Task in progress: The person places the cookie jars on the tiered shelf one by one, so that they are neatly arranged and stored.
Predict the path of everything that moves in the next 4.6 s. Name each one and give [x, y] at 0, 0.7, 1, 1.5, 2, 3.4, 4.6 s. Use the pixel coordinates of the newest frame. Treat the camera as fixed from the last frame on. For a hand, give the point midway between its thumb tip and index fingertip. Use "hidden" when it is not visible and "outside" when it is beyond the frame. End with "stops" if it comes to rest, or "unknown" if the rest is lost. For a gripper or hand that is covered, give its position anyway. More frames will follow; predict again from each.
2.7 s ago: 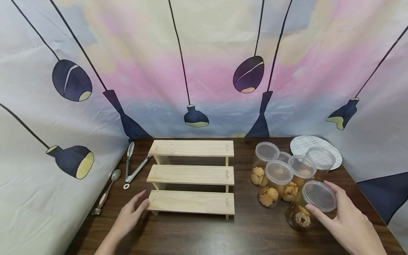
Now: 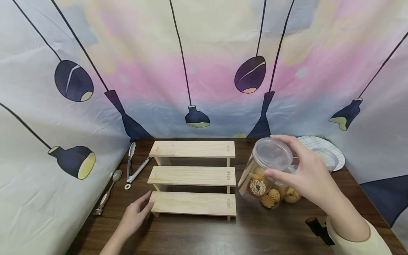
clear jar with sprinkled ring cookie: [263, 172] [232, 163] [222, 156] [209, 152] [193, 139] [170, 127] [169, 127]
right hand: [262, 155] [230, 148] [218, 143] [203, 135] [181, 122] [155, 106] [156, 105]

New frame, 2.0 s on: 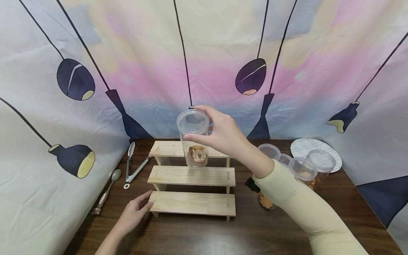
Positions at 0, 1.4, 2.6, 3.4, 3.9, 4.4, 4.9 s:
clear jar with sprinkled ring cookie: [195, 139] [172, 127] stops
right hand: [184, 122] [158, 106] [159, 104] [163, 99] [178, 111] [214, 124] [265, 130]

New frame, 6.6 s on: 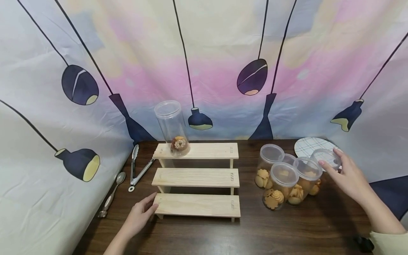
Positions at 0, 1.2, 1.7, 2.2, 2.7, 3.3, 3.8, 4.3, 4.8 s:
clear jar with flower-shaped cookies: [321, 172] [320, 172] [320, 172] [325, 172] [333, 171] [344, 164] [349, 155] [353, 145] [350, 138]
right hand: [326, 155] [326, 160] [325, 159] [329, 159] [339, 158] [353, 147] [362, 135] [368, 125] [362, 117]

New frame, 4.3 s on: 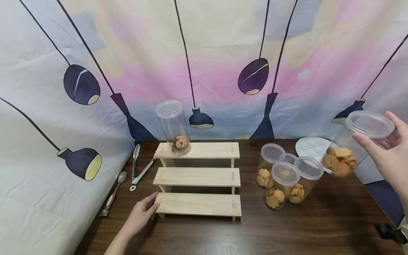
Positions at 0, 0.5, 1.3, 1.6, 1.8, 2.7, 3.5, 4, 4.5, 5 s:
clear jar with flower-shaped cookies: [354, 144] [351, 137] [318, 135] [298, 136] [286, 136] [243, 130] [220, 127] [216, 128] stops
right hand: [369, 124] [364, 116] [329, 114] [306, 116] [291, 115] [243, 108] [215, 104] [210, 106] [211, 107] [214, 106]

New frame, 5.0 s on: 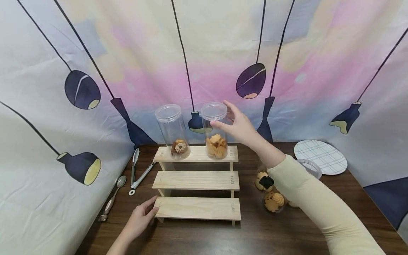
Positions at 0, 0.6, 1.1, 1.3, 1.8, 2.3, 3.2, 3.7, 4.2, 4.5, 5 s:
clear jar with golden butter cookies: [308, 172] [308, 172] [308, 172] [308, 172] [308, 172] [308, 172] [302, 183] [302, 183] [302, 184] [304, 184] [308, 184]
right hand: [213, 110] [233, 100] [265, 103] [277, 116] [299, 142] [309, 160] [306, 169] [306, 170] [303, 171] [306, 172] [313, 170]

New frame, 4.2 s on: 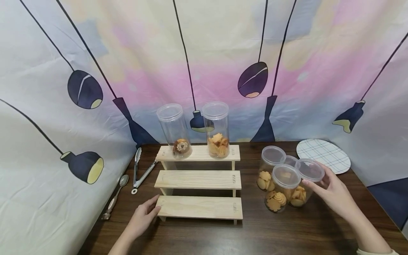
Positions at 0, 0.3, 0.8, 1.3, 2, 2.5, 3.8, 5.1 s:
clear jar with golden butter cookies: [305, 183] [306, 184] [311, 183] [319, 179] [327, 176] [330, 181] [275, 190] [218, 173]
right hand: [306, 171] [308, 171] [316, 170] [327, 167] [334, 164] [340, 167] [281, 177] [214, 159]

